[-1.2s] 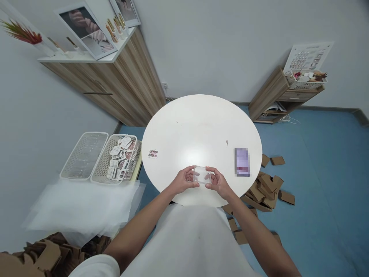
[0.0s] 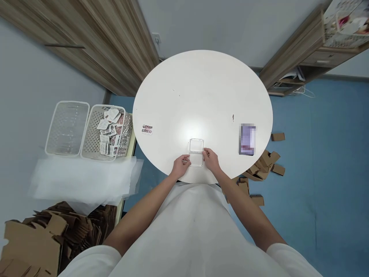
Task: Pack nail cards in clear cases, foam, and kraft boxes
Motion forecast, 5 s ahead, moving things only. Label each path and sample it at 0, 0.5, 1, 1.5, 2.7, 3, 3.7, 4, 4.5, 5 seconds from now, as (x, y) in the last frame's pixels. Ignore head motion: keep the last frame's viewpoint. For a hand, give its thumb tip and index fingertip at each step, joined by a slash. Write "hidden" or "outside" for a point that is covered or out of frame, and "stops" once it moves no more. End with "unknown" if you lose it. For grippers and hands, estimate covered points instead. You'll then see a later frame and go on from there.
clear plastic hinged case: (197, 153) (197, 149) (200, 141) stops
white card of red press-on nails: (147, 129) (147, 129) (147, 129) (147, 129) (148, 129) (148, 131) (187, 157) (198, 153) (199, 148) (199, 146)
left hand: (191, 162)/(190, 157) (190, 162)/(189, 155) (193, 155)/(193, 146) (194, 158)/(192, 147) (148, 136)/(146, 125) (148, 136)/(146, 125) (181, 162)/(186, 149) (191, 158)/(195, 146) (192, 154)/(196, 141) (193, 155)/(195, 142)
right hand: (204, 151)/(202, 149) (203, 161)/(204, 153) (202, 156)/(205, 146) (200, 157)/(205, 146) (153, 136)/(157, 125) (153, 139)/(156, 126) (192, 166)/(195, 152) (202, 160)/(203, 148) (203, 155)/(204, 143) (204, 154)/(205, 142)

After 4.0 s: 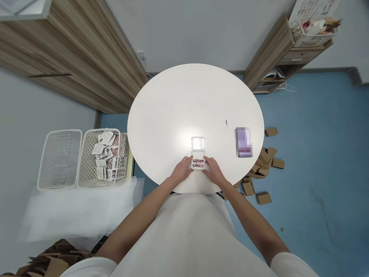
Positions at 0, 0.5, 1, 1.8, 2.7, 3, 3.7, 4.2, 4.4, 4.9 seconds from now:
clear plastic hinged case: (198, 149) (198, 149) (198, 149) (194, 158) (177, 189) (175, 189) (179, 187) (199, 180) (202, 180) (196, 178)
white card of red press-on nails: (198, 163) (199, 158) (199, 156) (194, 164) (175, 198) (173, 197) (179, 189) (199, 182) (202, 181) (195, 178)
left hand: (192, 169)/(194, 157) (192, 165)/(195, 151) (194, 166)/(194, 152) (191, 166)/(187, 161) (167, 191)/(175, 187) (165, 190)/(172, 188) (170, 185)/(179, 180) (192, 189)/(195, 179) (197, 187)/(198, 180) (188, 186)/(185, 174)
right hand: (204, 170)/(203, 157) (204, 164)/(202, 152) (204, 163)/(203, 151) (199, 172)/(201, 157) (185, 196)/(185, 177) (183, 196)/(186, 176) (189, 196)/(190, 182) (206, 189)/(207, 176) (210, 186)/(210, 176) (202, 182)/(204, 174)

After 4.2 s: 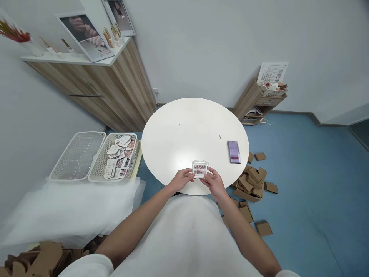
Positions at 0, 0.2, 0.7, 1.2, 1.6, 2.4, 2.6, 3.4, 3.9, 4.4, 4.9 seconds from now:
clear plastic hinged case: (200, 169) (202, 170) (196, 172) (168, 161) (151, 152) (151, 146) stops
white card of red press-on nails: (200, 170) (202, 171) (196, 172) (168, 161) (151, 152) (151, 146) stops
left hand: (195, 174)/(197, 171) (198, 175)/(199, 172) (190, 177)/(187, 171) (166, 169)/(163, 161) (149, 158)/(147, 151) (149, 154)/(145, 146) (148, 158)/(142, 150) (141, 199)/(139, 189) (104, 221)/(96, 213) (100, 211)/(104, 207) (97, 203)/(103, 204)
right hand: (206, 174)/(206, 168) (209, 175)/(208, 169) (202, 174)/(203, 170) (175, 165)/(176, 159) (156, 157)/(158, 150) (154, 153)/(159, 145) (155, 156)/(161, 148) (164, 187)/(161, 181) (129, 213)/(127, 207) (111, 214)/(108, 207) (109, 205)/(103, 197)

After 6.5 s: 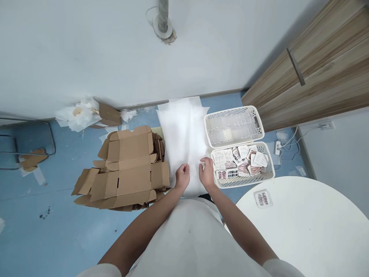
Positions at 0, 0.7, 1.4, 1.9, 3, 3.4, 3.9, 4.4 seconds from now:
white foam wrapping sheet: (186, 146) (185, 156) (225, 212) (254, 264) (265, 255) (267, 257) stops
left hand: (188, 166)/(190, 169) (192, 191)/(193, 185) (209, 223)/(209, 203) (240, 257)/(247, 245) (240, 260)/(248, 251) (241, 260)/(249, 251) (244, 234)/(251, 218) (253, 198)/(257, 187)
right hand: (201, 164)/(200, 161) (203, 180)/(199, 174) (243, 267)/(249, 253) outside outside outside (249, 265)/(264, 261) (260, 215)/(268, 209)

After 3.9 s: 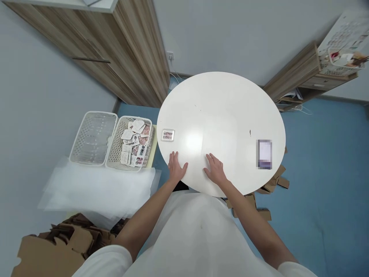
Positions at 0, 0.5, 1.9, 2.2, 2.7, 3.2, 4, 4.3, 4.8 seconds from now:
clear plastic hinged case: (168, 135) (168, 136) (217, 174) (218, 176) (217, 175) (217, 175) (217, 182) (217, 181) (217, 170)
white card of red press-on nails: (168, 135) (168, 136) (217, 174) (218, 176) (217, 175) (217, 175) hidden hidden hidden
left hand: (186, 164)/(177, 153) (165, 145)/(162, 137) (209, 184)/(212, 175) (210, 185)/(212, 175) (210, 188)/(215, 176) (211, 190)/(215, 176) (208, 185)/(216, 182) (211, 184)/(216, 181) (214, 169)/(216, 168)
right hand: (206, 170)/(207, 156) (170, 147)/(176, 137) (227, 183)/(221, 177) (227, 186)/(222, 178) (223, 184)/(224, 179) (220, 179)/(224, 176) (219, 196)/(223, 181) (224, 187)/(219, 181) (226, 170)/(221, 166)

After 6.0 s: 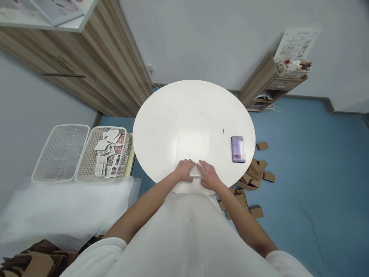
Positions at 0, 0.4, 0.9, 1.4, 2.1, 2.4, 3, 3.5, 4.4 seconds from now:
clear plastic hinged case: (196, 170) (193, 180) (191, 173) (192, 166) (191, 166) (191, 167) (190, 169) (189, 177) (188, 177)
white foam wrapping sheet: (193, 154) (189, 160) (189, 159) (189, 157) (189, 158) (189, 158) (188, 160) (187, 167) (186, 165)
left hand: (192, 179)/(196, 167) (193, 188)/(194, 176) (182, 176)/(184, 173) (177, 169)/(173, 171) (176, 169)/(173, 171) (175, 170)/(173, 163) (189, 177)/(193, 166) (186, 185)/(191, 175) (188, 190)/(193, 176)
right hand: (204, 178)/(197, 164) (201, 183)/(195, 179) (198, 176)/(196, 173) (198, 167)/(199, 164) (204, 166)/(205, 160) (208, 169)/(213, 159) (202, 184)/(208, 174) (199, 175)/(201, 172) (195, 176)/(192, 174)

